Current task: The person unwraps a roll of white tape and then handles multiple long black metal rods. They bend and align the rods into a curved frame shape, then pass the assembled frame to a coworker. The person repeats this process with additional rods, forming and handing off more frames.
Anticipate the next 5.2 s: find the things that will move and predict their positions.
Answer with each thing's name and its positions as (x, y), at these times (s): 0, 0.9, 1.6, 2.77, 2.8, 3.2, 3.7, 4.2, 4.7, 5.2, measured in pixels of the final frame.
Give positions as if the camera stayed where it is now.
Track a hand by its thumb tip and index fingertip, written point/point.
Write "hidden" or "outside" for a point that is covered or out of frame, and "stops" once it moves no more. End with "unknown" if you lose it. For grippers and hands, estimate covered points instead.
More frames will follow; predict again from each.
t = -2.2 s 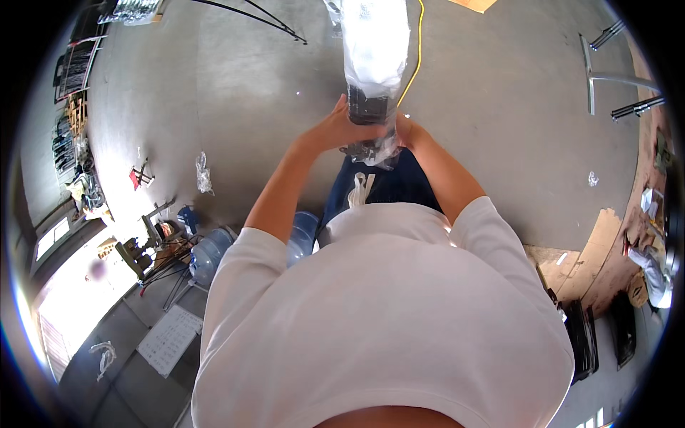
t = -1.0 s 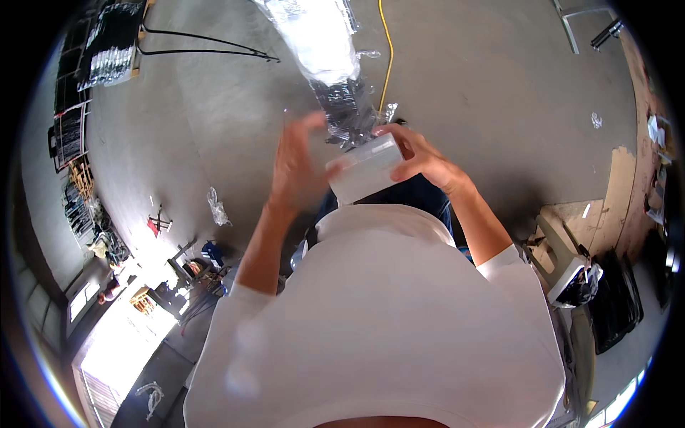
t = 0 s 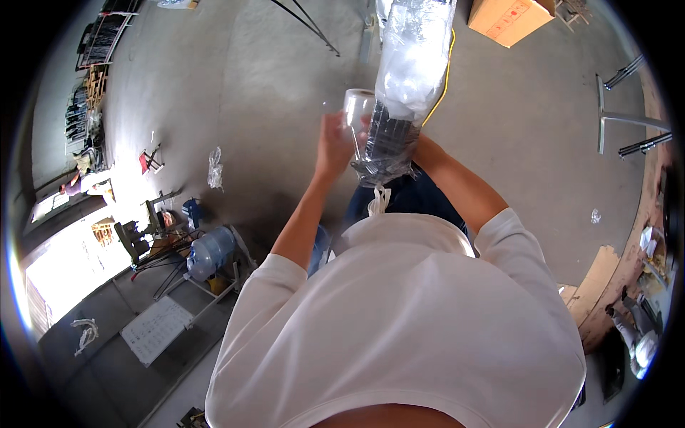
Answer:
roll of white wrapping film: (359, 116) (460, 142) (449, 177) (434, 126) (439, 127) (553, 176) (619, 212) hidden hidden hidden
bundle of black rods with wrapped ends: (412, 59) (417, 48) (438, 45) (440, 33) (443, 31) (427, 25) outside stops
left hand: (363, 135)/(347, 118) (407, 131)/(393, 106) (424, 144)/(436, 127) (428, 90)/(431, 79) (428, 87)/(431, 75) (406, 76)/(404, 61) (545, 101)/(544, 102) unknown
right hand: (376, 119)/(360, 120) (475, 130)/(449, 122) (479, 185)/(431, 144) (457, 119)/(425, 108) (458, 119)/(426, 108) (566, 185)/(562, 163) (628, 227)/(624, 195) unknown

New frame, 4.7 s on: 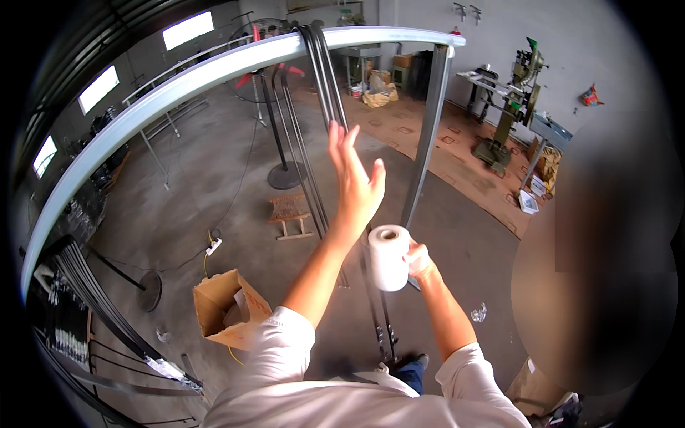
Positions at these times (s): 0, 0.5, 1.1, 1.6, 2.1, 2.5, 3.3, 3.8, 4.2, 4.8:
roll of white wrapping film: (389, 257) (471, 221) (498, 168) (523, 184) (571, 144) (568, 209) hidden hidden hidden hidden
black U-shaped metal rod: (339, 107) (429, 73) (486, 47) (538, 58) (530, 113) (535, 251) hidden hidden hidden hidden
left hand: (377, 161)/(355, 126) (444, 97)/(427, 80) (494, 85)/(482, 71) (534, 84)/(531, 88) (519, 165)/(517, 176) (520, 341)/(514, 346) unknown
right hand: (404, 260)/(380, 236) (484, 220)/(456, 201) (507, 170)/(492, 154) (536, 186)/(510, 175) (571, 134)/(557, 118) (564, 167)/(565, 167) unknown

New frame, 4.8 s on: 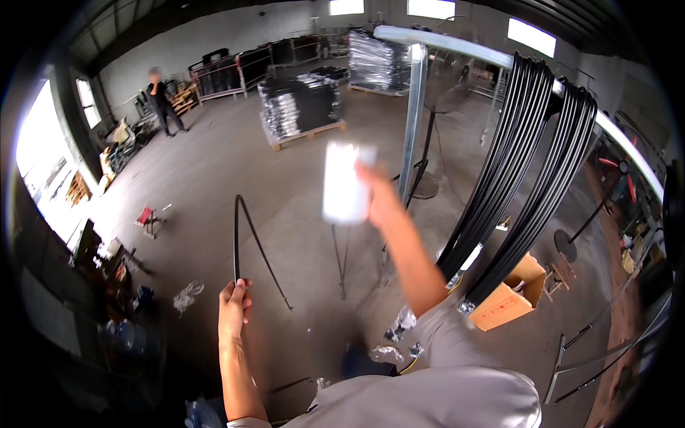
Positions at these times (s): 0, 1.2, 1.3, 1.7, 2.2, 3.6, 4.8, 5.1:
black U-shaped metal rod: (237, 273) (279, 190) (276, 193) (279, 197) (300, 202) (282, 179) (204, 183) (221, 222)
black U-shaped metal rod: (386, 187) (386, 187) (386, 187) (386, 187) (381, 195) (310, 176) (208, 179) (220, 218)
left hand: (239, 279)/(250, 285) (284, 180)/(290, 188) (281, 181)/(288, 189) (286, 185)/(291, 193) (305, 196)/(309, 202) (285, 182)/(289, 185) (203, 178)/(209, 194) (213, 228)/(218, 242)
right hand: (352, 165)/(349, 155) outside/(434, 2) (423, 16)/(433, 23) (379, 201)/(396, 208) (380, 204)/(383, 204) (336, 168)/(329, 176) (216, 166)/(213, 170) (231, 201)/(230, 205)

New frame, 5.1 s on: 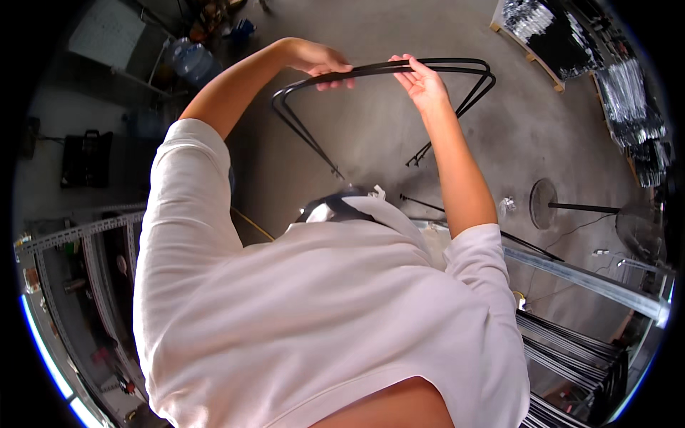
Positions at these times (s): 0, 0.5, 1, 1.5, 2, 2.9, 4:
black U-shaped metal rod: (375, 66) (376, 90) (381, 93) (389, 83) (382, 87) (384, 77) (384, 69)
black U-shaped metal rod: (377, 71) (373, 94) (380, 97) (390, 101) (391, 103) (431, 84) (400, 130)
left hand: (356, 68)/(347, 85) (317, 98)/(321, 112) (326, 97)/(327, 112) (327, 93)/(325, 103) (321, 99)/(323, 107) (320, 89)/(325, 98) (322, 89)/(323, 98)
right hand: (412, 56)/(405, 56) (420, 83)/(415, 82) (424, 93)/(419, 87) (427, 98)/(422, 91) (433, 100)/(427, 92) (499, 97)/(495, 105) (433, 147)/(428, 154)

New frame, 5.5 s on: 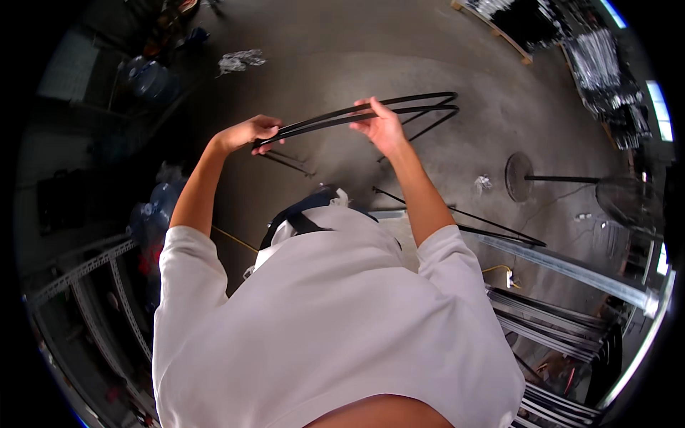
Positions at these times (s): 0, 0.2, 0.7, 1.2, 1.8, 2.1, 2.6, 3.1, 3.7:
black U-shaped metal rod: (351, 119) (356, 118) (348, 111) (344, 118) (341, 117) (338, 114) (339, 112) (347, 110) (340, 109)
left hand: (282, 126)/(280, 141) (280, 126)/(278, 144) (276, 114)/(270, 139) (258, 140)/(266, 148) (243, 113)/(264, 137) (237, 113)/(258, 130) (249, 142)/(250, 137) (246, 142)/(243, 138) (246, 173)/(247, 166)
right hand: (375, 98)/(359, 104) (379, 98)/(364, 106) (426, 84)/(408, 91) (416, 91)/(400, 102) (418, 88)/(403, 100) (417, 83)/(400, 95) stops

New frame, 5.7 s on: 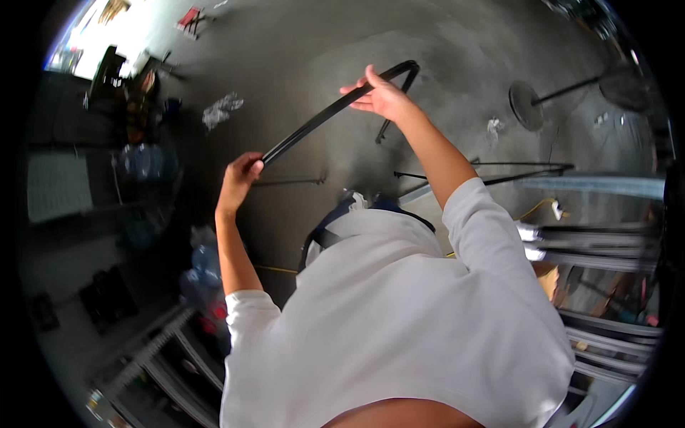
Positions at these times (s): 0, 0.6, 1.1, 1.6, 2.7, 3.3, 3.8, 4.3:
black U-shaped metal rod: (326, 110) (319, 109) (309, 109) (315, 95) (310, 104) (315, 107) (317, 111) (348, 105)
black U-shaped metal rod: (330, 114) (322, 114) (313, 113) (319, 100) (314, 109) (319, 111) (320, 115) (351, 112)
left hand: (263, 162)/(263, 158) (352, 193)/(357, 188) (291, 212)/(293, 207) (284, 205)/(261, 202) (272, 168)/(267, 169) (272, 172)/(267, 172) (269, 174)/(262, 174) (282, 154)/(281, 156)
right hand: (372, 65)/(363, 84) (368, 61)/(359, 81) (365, 57)/(359, 74) (381, 45)/(374, 61) (379, 48)/(374, 64) (379, 53)/(371, 70) (373, 63)/(349, 81) (359, 83)/(336, 105)

